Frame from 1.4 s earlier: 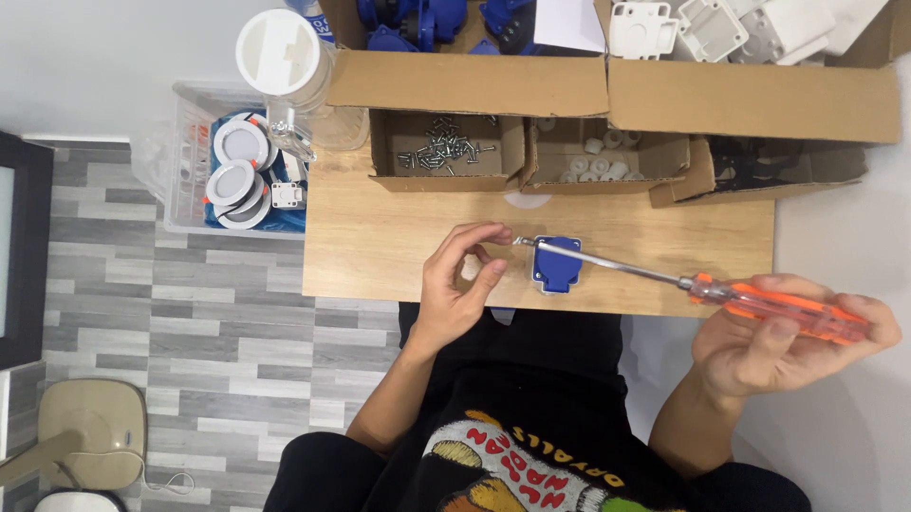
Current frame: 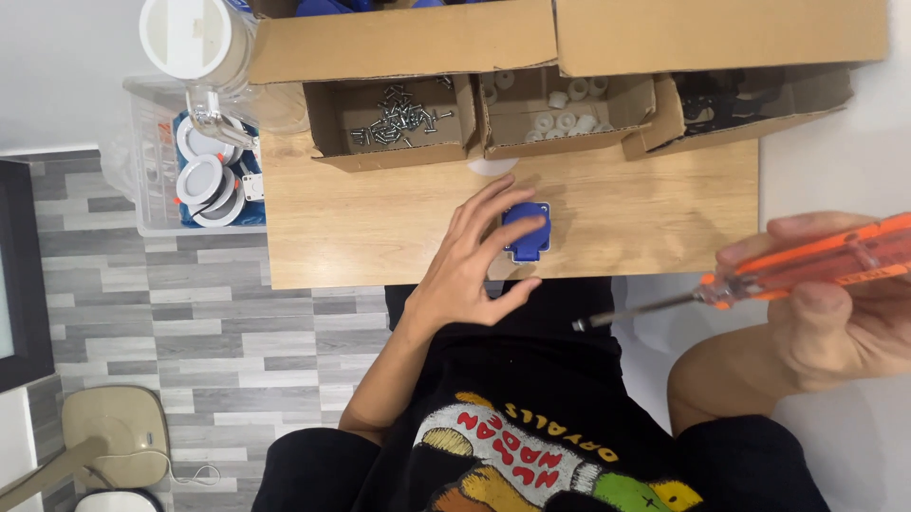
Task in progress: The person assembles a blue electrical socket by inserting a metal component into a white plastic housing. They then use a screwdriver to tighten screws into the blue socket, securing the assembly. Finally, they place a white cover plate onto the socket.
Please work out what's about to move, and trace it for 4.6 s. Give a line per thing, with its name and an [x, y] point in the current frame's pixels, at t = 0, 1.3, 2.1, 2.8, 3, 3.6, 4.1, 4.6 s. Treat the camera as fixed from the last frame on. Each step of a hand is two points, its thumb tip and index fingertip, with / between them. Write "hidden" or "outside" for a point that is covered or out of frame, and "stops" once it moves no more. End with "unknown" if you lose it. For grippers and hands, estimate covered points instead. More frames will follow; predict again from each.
orange-handled screwdriver: [726, 290] [654, 246] [643, 242] [638, 238] [640, 256] [648, 244] [641, 244] [633, 243]
small metal screw: [579, 326] [556, 244] [558, 243] [557, 240] [557, 244] stops
right hand: [822, 274]/[781, 250] [610, 233]/[703, 181] [668, 279]/[710, 212] [691, 255]/[705, 207] [726, 227]/[619, 254] [594, 238]/[705, 198] [695, 281]/[708, 222] [578, 236]/[676, 198]

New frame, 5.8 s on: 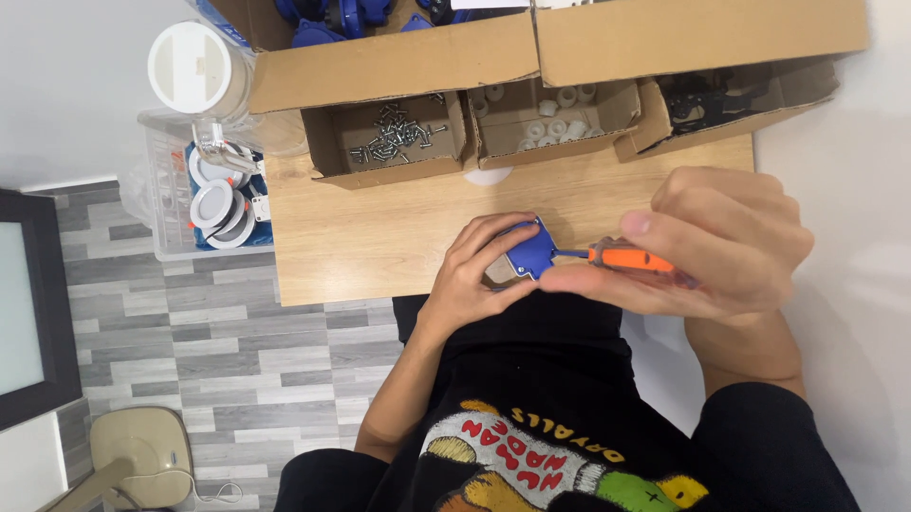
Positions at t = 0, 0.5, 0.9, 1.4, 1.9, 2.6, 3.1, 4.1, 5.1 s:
orange-handled screwdriver: [606, 255] [621, 280] [602, 255] [519, 379] [437, 419] [444, 394] [439, 416] [436, 422] [622, 188]
left hand: [541, 279]/[536, 229] [549, 284]/[537, 230] [548, 284]/[537, 230] [546, 280]/[535, 228] [546, 276]/[535, 224] [548, 277]/[537, 224] [547, 276]/[535, 225] [553, 282]/[539, 227] [546, 282]/[519, 219]
right hand: [543, 281]/[627, 221] [671, 265]/[633, 293] [570, 278]/[645, 217] [497, 406]/[502, 378] [418, 433]/[428, 402] [426, 408]/[435, 374] [426, 428]/[435, 401] [424, 435]/[429, 407] [564, 200]/[574, 175]

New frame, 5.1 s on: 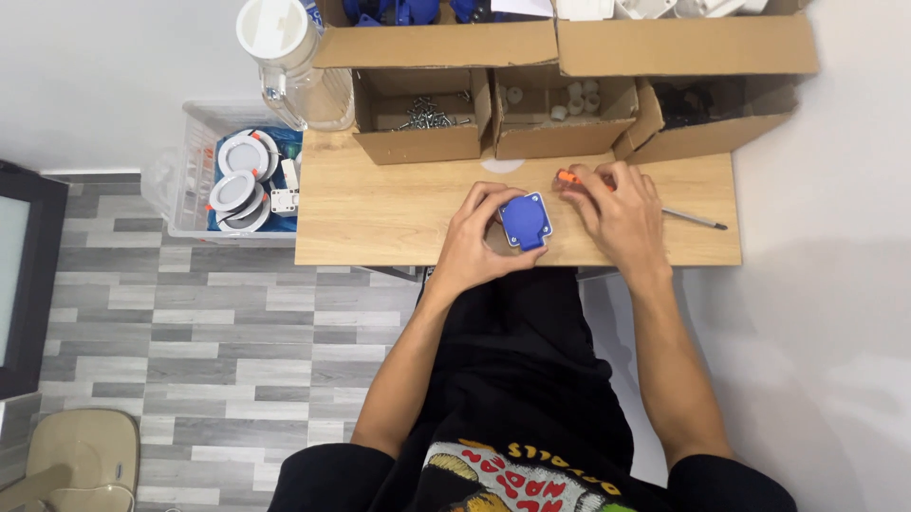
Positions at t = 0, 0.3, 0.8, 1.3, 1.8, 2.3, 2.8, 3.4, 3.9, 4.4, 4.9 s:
left hand: [545, 255]/[526, 194] [534, 251]/[516, 192] [532, 242]/[519, 189] [520, 239]/[525, 206] [551, 258]/[529, 182] [540, 237]/[535, 190] [522, 229]/[519, 183] [526, 231]/[512, 172] [524, 235]/[522, 192] [530, 238]/[516, 183] [526, 230]/[509, 175]
right hand: [565, 193]/[574, 171] [562, 197]/[572, 174] [565, 195]/[575, 167] [551, 249]/[560, 171] [545, 237]/[551, 202] [543, 238]/[549, 178] [532, 262]/[545, 180] [536, 252]/[538, 187] [547, 232]/[542, 185] [536, 252]/[544, 184] [542, 244]/[549, 193]

